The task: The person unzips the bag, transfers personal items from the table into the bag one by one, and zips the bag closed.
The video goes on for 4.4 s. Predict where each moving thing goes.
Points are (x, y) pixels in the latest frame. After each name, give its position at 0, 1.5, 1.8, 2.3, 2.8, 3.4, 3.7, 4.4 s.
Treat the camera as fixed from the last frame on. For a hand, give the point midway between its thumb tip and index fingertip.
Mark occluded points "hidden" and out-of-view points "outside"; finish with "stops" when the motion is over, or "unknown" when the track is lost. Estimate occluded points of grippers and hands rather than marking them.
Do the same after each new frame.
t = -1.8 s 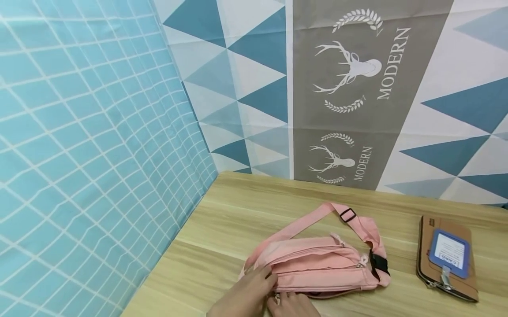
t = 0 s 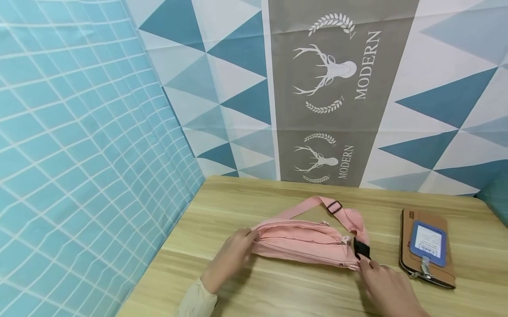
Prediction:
pink waist bag: (305, 244) (304, 232) (303, 234) (307, 236) (306, 236) (306, 235) (306, 233) (306, 229)
left hand: (253, 243) (338, 230) (332, 236) (303, 234) (256, 228) (278, 228) (292, 231) (288, 204)
right hand: (358, 277) (345, 237) (344, 247) (346, 253) (345, 253) (338, 250) (302, 257) (306, 263)

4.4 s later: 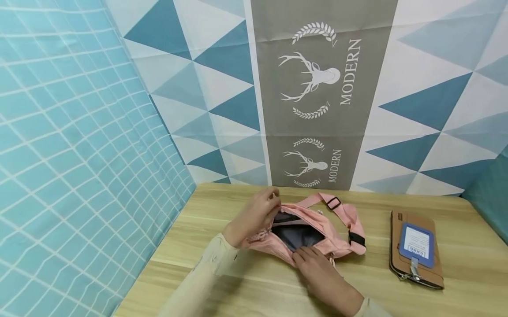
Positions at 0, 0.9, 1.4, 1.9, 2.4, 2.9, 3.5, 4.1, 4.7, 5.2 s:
blue ID card holder: (417, 244) (417, 243) (417, 243) (401, 238) (384, 232) (301, 251) (294, 242) (296, 237) (290, 232) (290, 232)
right hand: (296, 268) (387, 231) (424, 247) unknown

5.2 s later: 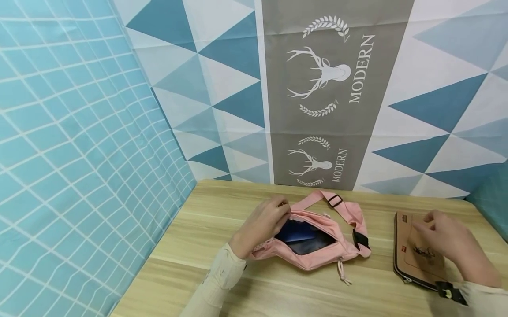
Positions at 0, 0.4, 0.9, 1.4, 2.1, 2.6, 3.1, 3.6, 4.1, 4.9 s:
brown zippered wallet: (420, 251) (420, 250) (417, 245) (407, 233) (378, 217) (334, 240) (303, 243) (295, 246) (304, 239) (302, 235)
right hand: (418, 223) (422, 248) (418, 237) (416, 216) (388, 221) (345, 244) (319, 246) (304, 249) (314, 237) (312, 238)

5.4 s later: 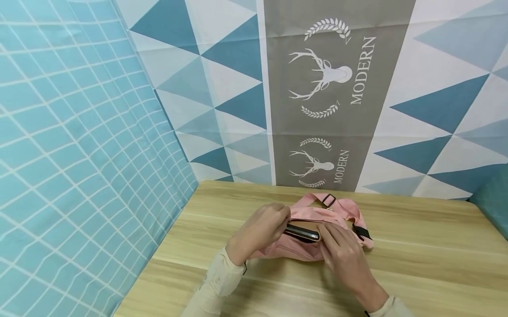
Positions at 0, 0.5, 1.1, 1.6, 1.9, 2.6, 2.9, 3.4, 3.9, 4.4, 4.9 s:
pink waist bag: (306, 234) (307, 234) (312, 235) (313, 236) (313, 236) (313, 239) (311, 240) stops
brown zippered wallet: (304, 231) (306, 232) (311, 231) (312, 231) (313, 238) (313, 238) (313, 238) (313, 238) (313, 238) hidden hidden
left hand: (283, 220) (288, 225) (288, 226) (290, 232) (290, 229) (292, 237) (280, 238) (260, 252) (270, 255) (273, 260) (268, 258)
right hand: (316, 234) (303, 233) (292, 245) (287, 257) (289, 256) (297, 265) (287, 264) (269, 259) (271, 255) (273, 262) (294, 263)

